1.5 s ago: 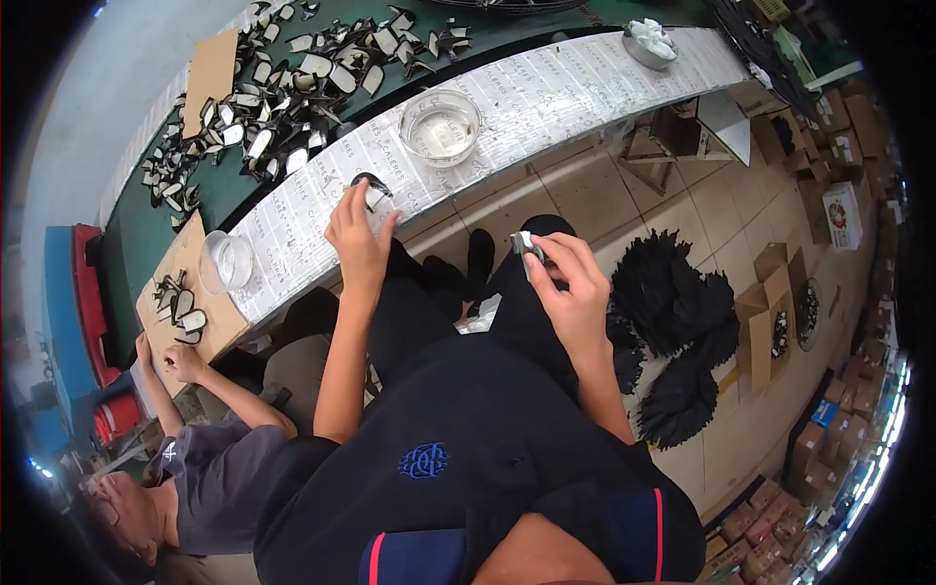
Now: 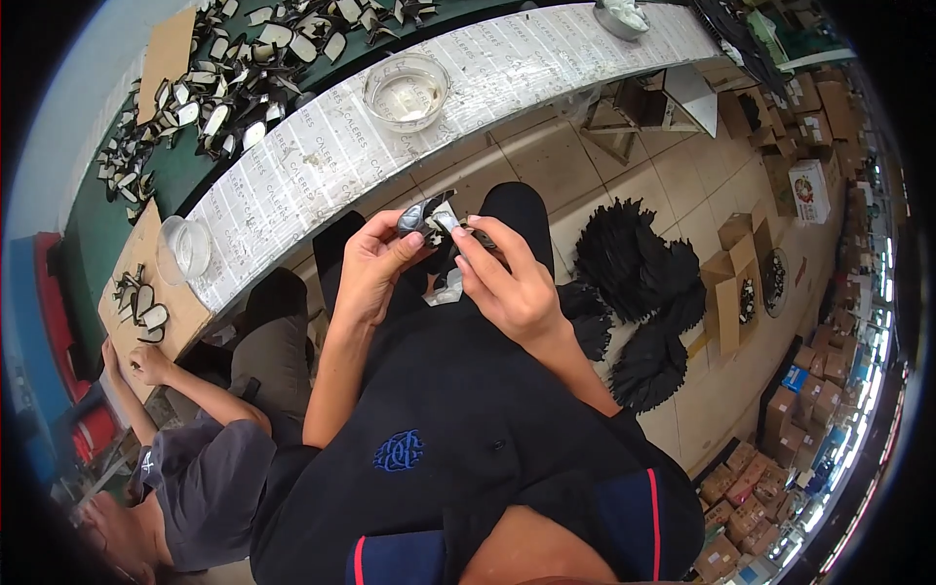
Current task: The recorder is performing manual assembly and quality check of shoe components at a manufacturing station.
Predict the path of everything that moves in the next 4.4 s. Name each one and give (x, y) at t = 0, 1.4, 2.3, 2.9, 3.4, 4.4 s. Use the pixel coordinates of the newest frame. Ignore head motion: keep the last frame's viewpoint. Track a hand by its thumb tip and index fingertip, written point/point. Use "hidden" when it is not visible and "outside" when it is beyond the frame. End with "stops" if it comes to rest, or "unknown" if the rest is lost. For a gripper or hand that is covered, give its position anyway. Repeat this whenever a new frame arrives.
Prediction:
metal gauge tool with white pad: (465, 235) (469, 233) (497, 216) (463, 236) (496, 218) (471, 230)
right hand: (468, 257)/(462, 232) (475, 253)/(467, 225) (513, 230)/(517, 204) (473, 256)/(471, 228) (501, 240)/(508, 213) (481, 251)/(484, 224)

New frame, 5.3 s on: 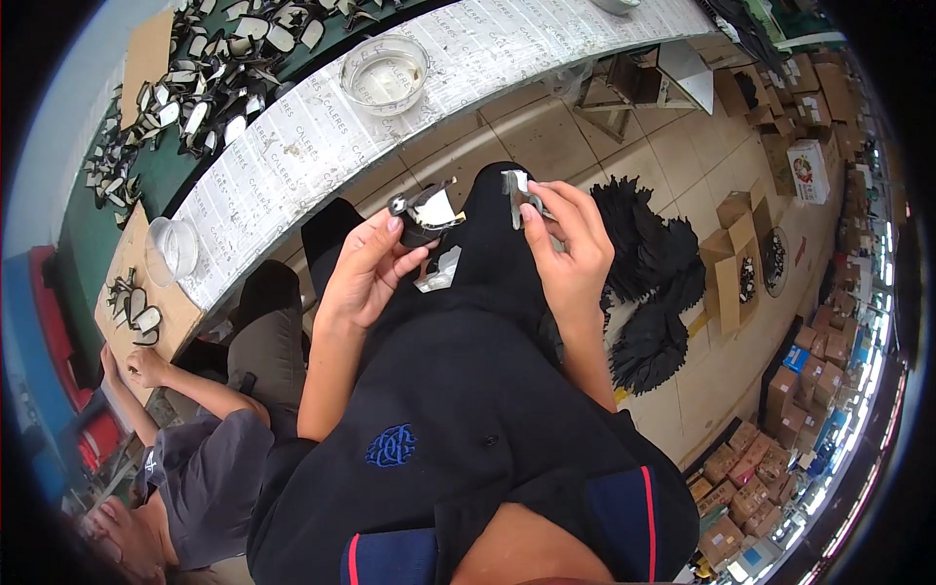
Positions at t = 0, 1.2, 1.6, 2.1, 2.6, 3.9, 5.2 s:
metal gauge tool with white pad: (519, 196) (422, 290) (419, 279) (440, 228) (487, 213) (463, 190) (435, 195)
black shoe heel with white inside: (427, 211) (402, 247) (400, 249) (414, 206) (58, 161) hidden hidden
black shoe heel with white inside: hidden hidden hidden hidden hidden (305, 144) (399, 190)
left hand: (391, 219)/(412, 214) (381, 265)/(390, 238) (384, 267)/(394, 243) (398, 223)/(407, 205) (91, 175)/(70, 185) (292, 166)/(289, 142) (392, 210)/(400, 192)
right hand: (530, 209)/(535, 184) (438, 313)/(427, 297) (430, 305)/(421, 288) (447, 254)/(439, 232) (508, 227)/(512, 205) (484, 204)/(484, 181) (450, 234)/(448, 206)

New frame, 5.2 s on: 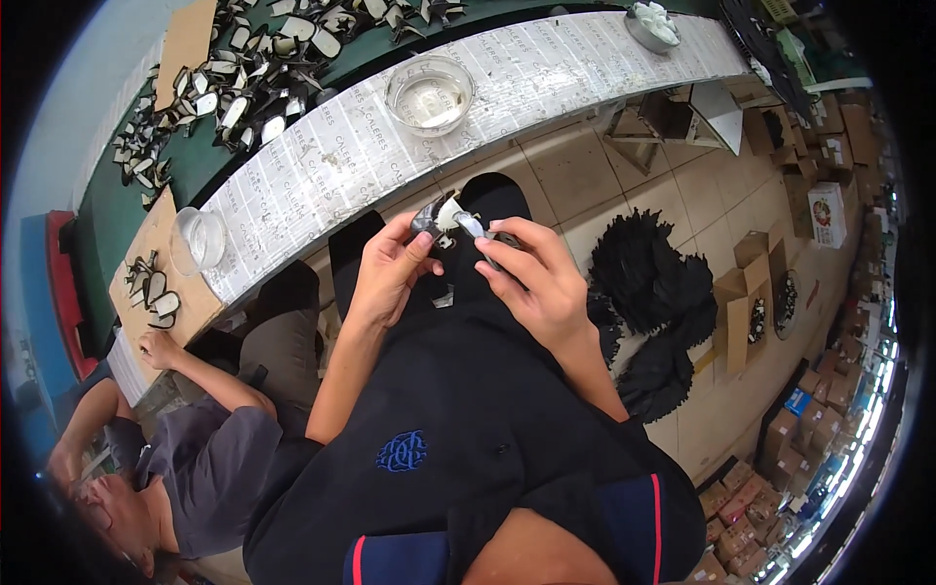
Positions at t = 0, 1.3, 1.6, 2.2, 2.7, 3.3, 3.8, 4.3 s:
metal gauge tool with white pad: (475, 228) (455, 249) (464, 256) (463, 240) (491, 224) (486, 233) (494, 231) (463, 248)
black shoe heel with white inside: (437, 215) (436, 227) (438, 228) stops
left hand: (429, 234)/(437, 216) (424, 238)/(437, 226) (427, 239)/(439, 224) (434, 244)/(442, 225) (431, 242)/(441, 228) (420, 245)/(438, 232) (418, 252)/(436, 236) (423, 246)/(438, 237)
right hand: (485, 266)/(486, 242) (464, 270)/(463, 247) (482, 274)/(484, 246) (473, 264)/(470, 242) (496, 245)/(501, 221) (498, 251)/(499, 228) (505, 250)/(508, 226) (473, 270)/(479, 243)

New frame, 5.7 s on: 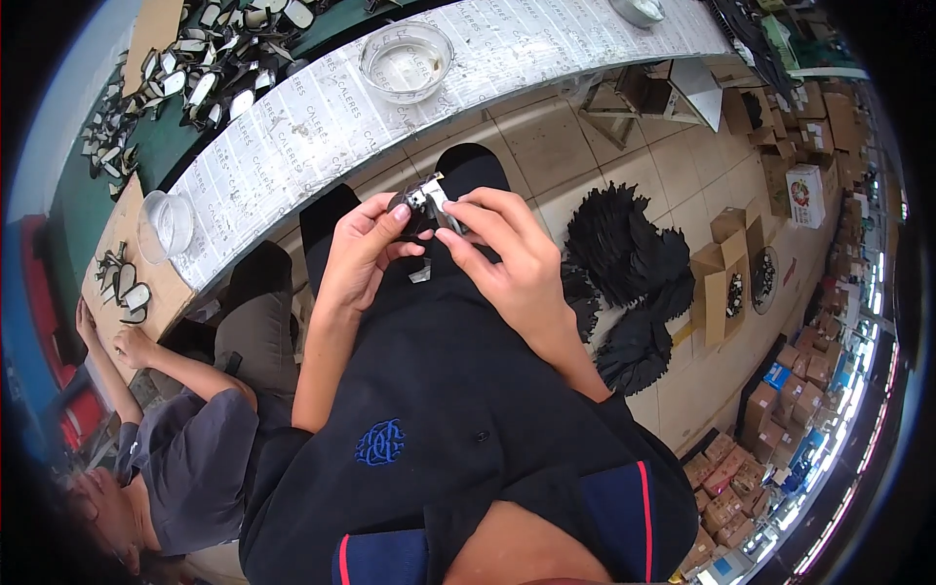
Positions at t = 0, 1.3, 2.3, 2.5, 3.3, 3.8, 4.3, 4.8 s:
metal gauge tool with white pad: (445, 211) (466, 197) (457, 201) (473, 194) (448, 207) (505, 202) (529, 210) (540, 201)
black shoe heel with white inside: (418, 203) (421, 195) (422, 196) (424, 195) (430, 192) (191, 66) hidden hidden
left hand: (399, 205)/(415, 204) (395, 201)/(411, 198) (402, 201)/(417, 200) (401, 202)/(415, 201) (414, 202)/(428, 188) (192, 121)/(158, 92) outside (287, 23)/(288, 8)
right hand: (451, 237)/(457, 207) (473, 221)/(480, 194) (459, 227)/(467, 201) (476, 219)/(481, 194) (455, 234)/(457, 207) (534, 211)/(535, 188) (551, 221)/(558, 199) (559, 210)/(562, 191)

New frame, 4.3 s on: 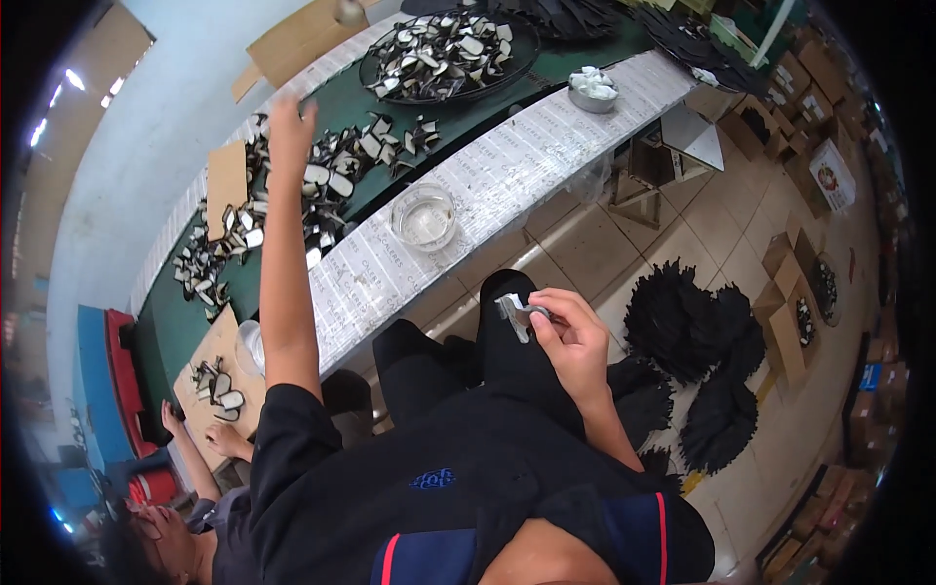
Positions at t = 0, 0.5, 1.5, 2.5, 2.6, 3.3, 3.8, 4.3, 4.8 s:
metal gauge tool with white pad: (516, 313) (527, 305) (474, 311) (452, 338) (452, 338) (457, 338) (454, 331) (476, 312) (466, 325)
black shoe heel with white inside: hidden (319, 168) (373, 322) (439, 331) stops
left hand: (313, 103)/(302, 91) (337, 189)/(335, 177) (364, 318)/(379, 313) (435, 343)/(438, 325) (435, 342)/(438, 325) (437, 340)/(443, 323) (444, 341)/(449, 323) (440, 342)/(446, 325) (429, 339)/(445, 325)
right hand: (536, 317)/(536, 300) (543, 307)/(543, 293) (494, 312)/(490, 296) (461, 358)/(455, 341) (461, 358)/(454, 342) (474, 343)/(470, 325) (465, 349)/(460, 333) (487, 325)/(485, 309) (479, 334)/(479, 313)

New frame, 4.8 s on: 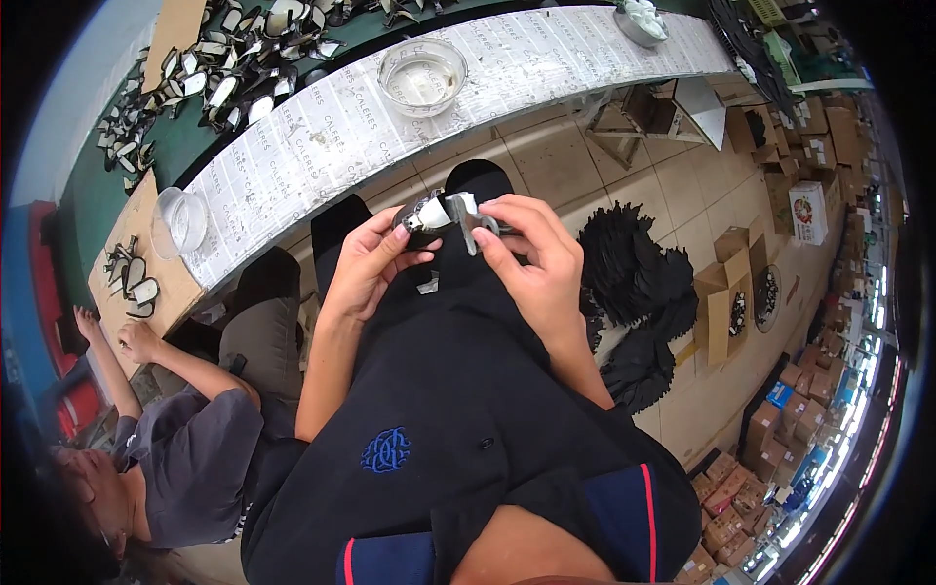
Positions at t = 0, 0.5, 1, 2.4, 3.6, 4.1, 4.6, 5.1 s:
metal gauge tool with white pad: (467, 218) (449, 221) (455, 215) (449, 228) (539, 208) (521, 202) (485, 206) (464, 213)
black shoe heel with white inside: hidden hidden hidden hidden (284, 19) (259, 30) (331, 130) (339, 162)
left hand: (403, 226)/(422, 210) (404, 222)/(421, 210) (402, 216)/(419, 211) (406, 222)/(418, 203) (293, 24)/(279, 14) (276, 34)/(276, 29) (314, 138)/(306, 125) (331, 174)/(323, 155)
right hand: (481, 233)/(488, 207) (456, 245)/(462, 220) (463, 239)/(471, 214) (467, 238)/(468, 211) (558, 217)/(559, 201) (542, 208)/(542, 192) (507, 208)/(503, 192) (483, 216)/(481, 199)

